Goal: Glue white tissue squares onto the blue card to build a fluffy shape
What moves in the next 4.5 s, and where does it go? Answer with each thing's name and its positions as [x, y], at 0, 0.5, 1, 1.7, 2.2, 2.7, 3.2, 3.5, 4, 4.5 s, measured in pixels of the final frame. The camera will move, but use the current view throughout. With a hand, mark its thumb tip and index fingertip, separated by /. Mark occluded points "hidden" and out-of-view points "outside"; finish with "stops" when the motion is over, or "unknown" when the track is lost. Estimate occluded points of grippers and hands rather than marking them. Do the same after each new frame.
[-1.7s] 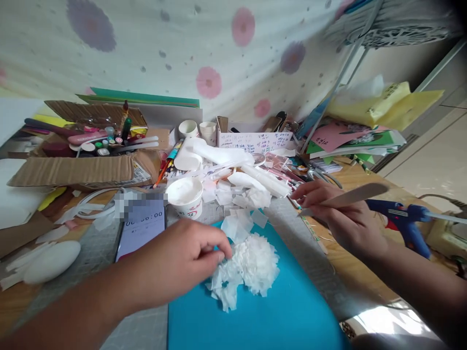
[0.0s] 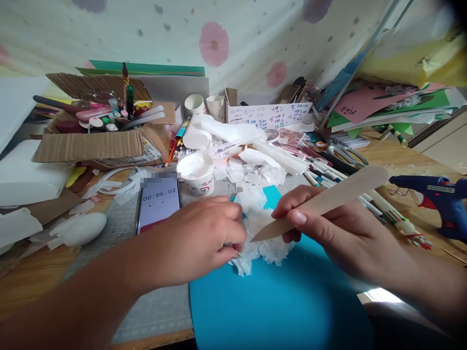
wooden craft stick: [321, 204] [293, 225] [285, 222] [300, 230] [303, 228] [317, 231] [274, 192] [272, 187] [270, 182] [271, 244]
white tissue square: [252, 233] [248, 242] [247, 245] [253, 236] [253, 236] [253, 236] hidden hidden hidden hidden
white tissue square: hidden hidden hidden hidden hidden hidden [250, 197] [250, 197] [250, 191] [249, 228]
left hand: [236, 246]/[236, 259] [236, 250]/[236, 255] [233, 247]/[238, 251] [233, 243]/[236, 247] [237, 246]/[242, 250] [234, 244]/[237, 248] [234, 232]/[231, 240] [233, 218]/[230, 225] [232, 234]/[234, 238] [233, 241]/[235, 247]
right hand: [290, 216]/[284, 227] [261, 241]/[256, 245] [258, 235]/[253, 243] [266, 248]/[260, 253] [276, 237]/[269, 242] [287, 244]/[285, 256] [276, 203]/[260, 200] [269, 194]/[269, 198] [270, 192]/[268, 194] [263, 236]/[256, 239]

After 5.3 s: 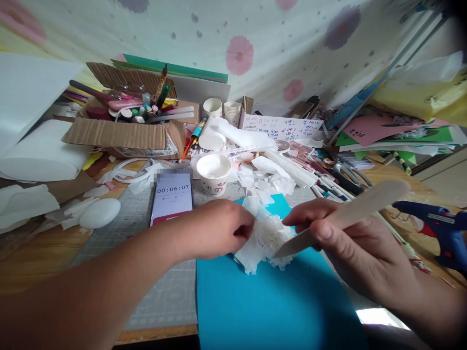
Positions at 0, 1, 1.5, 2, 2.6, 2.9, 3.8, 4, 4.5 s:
wooden craft stick: [341, 218] [314, 230] [319, 244] [326, 238] [347, 191] [266, 205] [267, 290] [263, 287] [326, 186]
white tissue square: hidden hidden hidden hidden hidden [254, 202] [250, 236] [244, 243] [246, 247]
left hand: [239, 238]/[246, 245] [241, 249]/[246, 247] [247, 241]/[246, 244] [247, 243]/[245, 246] [244, 237]/[241, 244] [243, 217]/[241, 221] [244, 220]/[246, 220] [242, 225]/[244, 226] [238, 240]/[242, 232]
right hand: [310, 224]/[290, 229] [291, 234]/[283, 245] [282, 246]/[274, 253] [286, 245]/[278, 248] [309, 194]/[300, 206] [278, 204]/[256, 203] [263, 245]/[255, 247] [259, 243]/[256, 248] [307, 193]/[275, 208]

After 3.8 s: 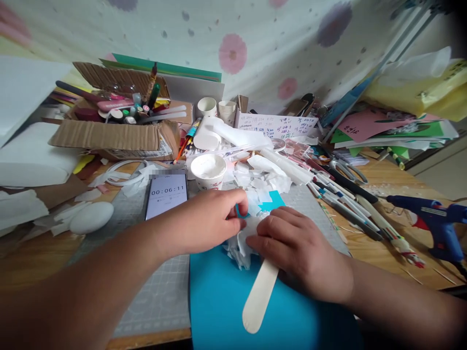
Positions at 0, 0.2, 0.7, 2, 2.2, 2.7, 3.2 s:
wooden craft stick: [263, 290] [259, 287] [318, 183] [320, 186] [382, 173] [381, 190] [284, 233]
white tissue square: [246, 236] [240, 243] [242, 247] [242, 247] [242, 247] hidden hidden
left hand: [239, 220]/[241, 219] [237, 225]/[239, 226] [234, 240]/[238, 232] [242, 223]/[236, 231] [242, 220]/[234, 230] [255, 255]/[254, 237] [257, 244]/[258, 232]
right hand: [258, 245]/[251, 247] [254, 243]/[252, 248] [299, 191]/[269, 207] [295, 190]/[286, 207] [349, 170]/[343, 192] [344, 202]/[340, 222] [294, 239]/[292, 242]

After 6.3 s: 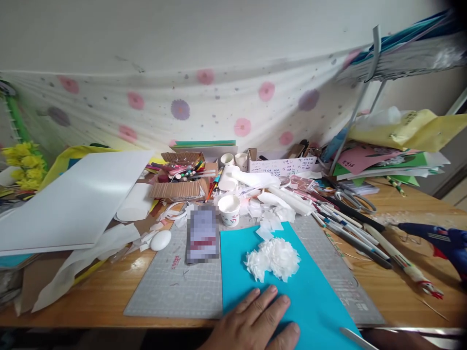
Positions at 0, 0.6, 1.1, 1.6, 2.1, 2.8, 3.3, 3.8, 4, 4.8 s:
wooden craft stick: hidden [402, 282] [343, 229] [361, 198] [332, 241] [325, 245] [326, 240] [324, 241] [330, 231] [322, 254]
blue card with fluffy white tissue shape: [279, 290] [333, 303] [315, 278] stops
left hand: [285, 340]/[297, 325] outside/[322, 338] [253, 239]/[261, 236] [254, 232]/[254, 239] [269, 266]/[274, 280] [267, 266]/[273, 276] [269, 268]/[275, 279] [276, 257]/[279, 264] stops

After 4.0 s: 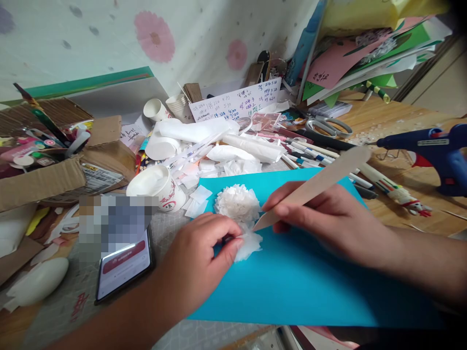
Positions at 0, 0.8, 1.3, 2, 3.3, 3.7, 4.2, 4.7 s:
wooden craft stick: [312, 188] [301, 230] [325, 212] [315, 210] [259, 150] [246, 197] [245, 208] [247, 211]
white tissue square: hidden hidden hidden hidden [246, 185] [244, 236] stops
left hand: [235, 237]/[239, 245] [235, 238]/[243, 246] [231, 253]/[243, 259] [231, 268]/[247, 260] unknown
right hand: [275, 209]/[274, 219] [259, 244]/[250, 252] [272, 238]/[256, 240] [273, 233]/[264, 241] [247, 181]/[258, 183] [247, 237]/[263, 236] [254, 245]/[268, 238] [256, 256]/[271, 246]

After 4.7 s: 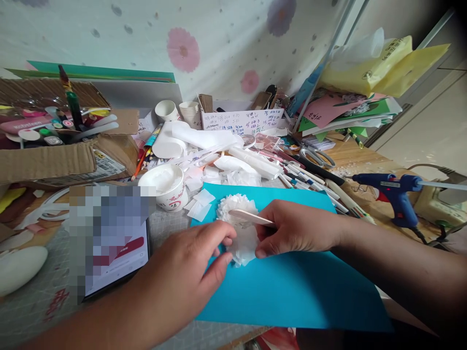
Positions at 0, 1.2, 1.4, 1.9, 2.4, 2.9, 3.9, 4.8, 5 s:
wooden craft stick: [252, 218] [247, 218] [260, 196] [292, 212] [288, 235] [307, 218] [319, 251] [267, 212] [263, 210]
white tissue square: [244, 239] [232, 232] [228, 231] [231, 232] [231, 235] [244, 248] stops
left hand: [226, 251]/[236, 245] [227, 225]/[217, 244] [224, 223]/[214, 242] [224, 223]/[219, 240] [222, 225]/[217, 242] [229, 245]/[225, 262] [225, 276]/[222, 298] [222, 286]/[221, 299] [220, 278]/[220, 293]
right hand: [258, 259]/[272, 251] [256, 248]/[262, 248] [256, 227]/[264, 232] [246, 240]/[250, 246] [246, 247]/[246, 252] [265, 238]/[253, 236] [271, 264]/[256, 260] [245, 236]/[250, 246] [243, 235]/[248, 245]

